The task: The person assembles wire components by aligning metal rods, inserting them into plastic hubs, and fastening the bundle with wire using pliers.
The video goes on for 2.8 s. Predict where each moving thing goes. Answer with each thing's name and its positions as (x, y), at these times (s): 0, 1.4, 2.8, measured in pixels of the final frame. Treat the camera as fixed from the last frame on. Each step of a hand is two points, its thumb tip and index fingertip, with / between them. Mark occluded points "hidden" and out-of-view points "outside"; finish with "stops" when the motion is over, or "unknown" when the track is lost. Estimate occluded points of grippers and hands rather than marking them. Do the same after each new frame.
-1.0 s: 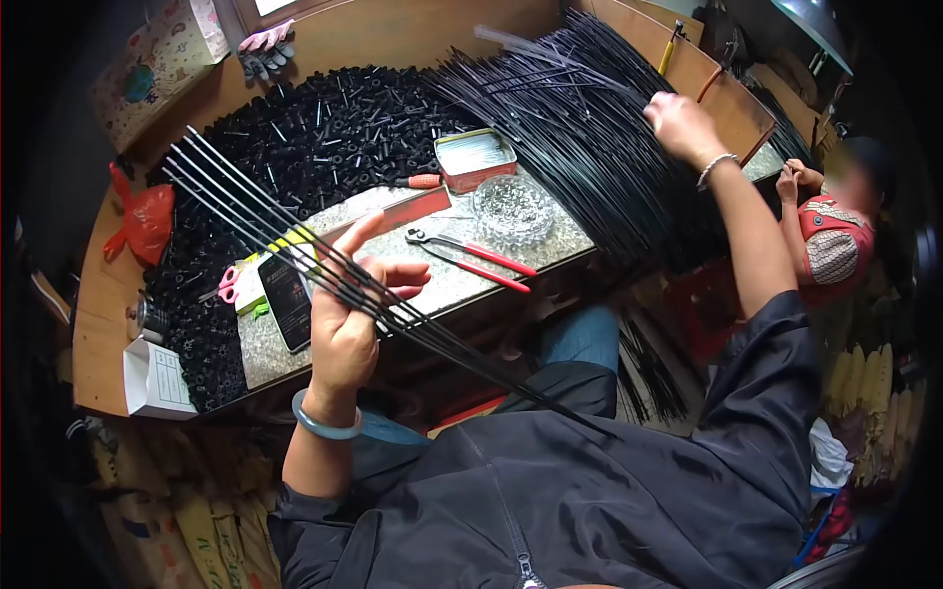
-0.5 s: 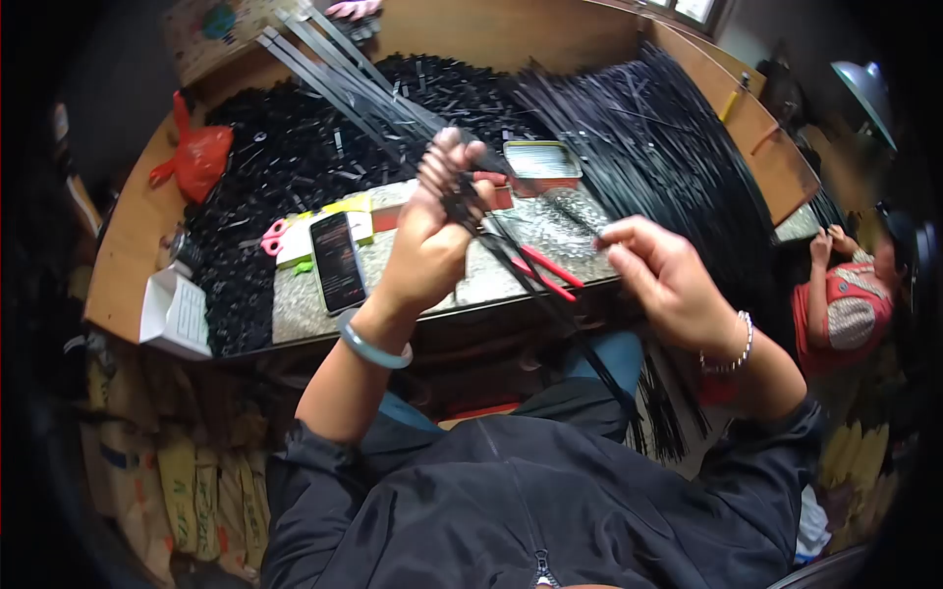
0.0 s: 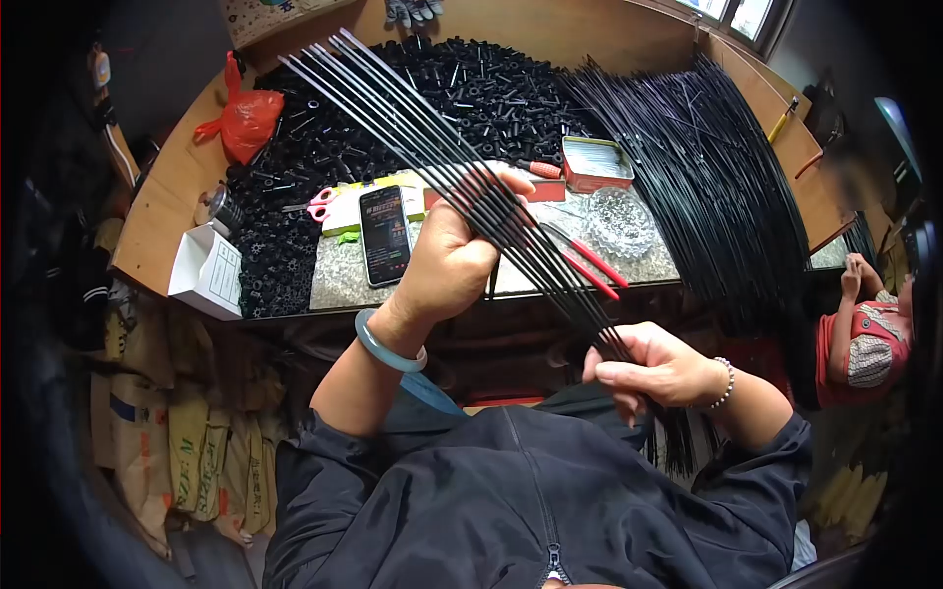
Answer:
bundle of black metal rods: (494, 221) (547, 334) hidden
left hand: (518, 214)/(527, 193) (501, 312)/(549, 292) (525, 326)/(538, 270)
right hand: (599, 380)/(581, 374) (568, 364)/(571, 356) (796, 556)/(813, 517)

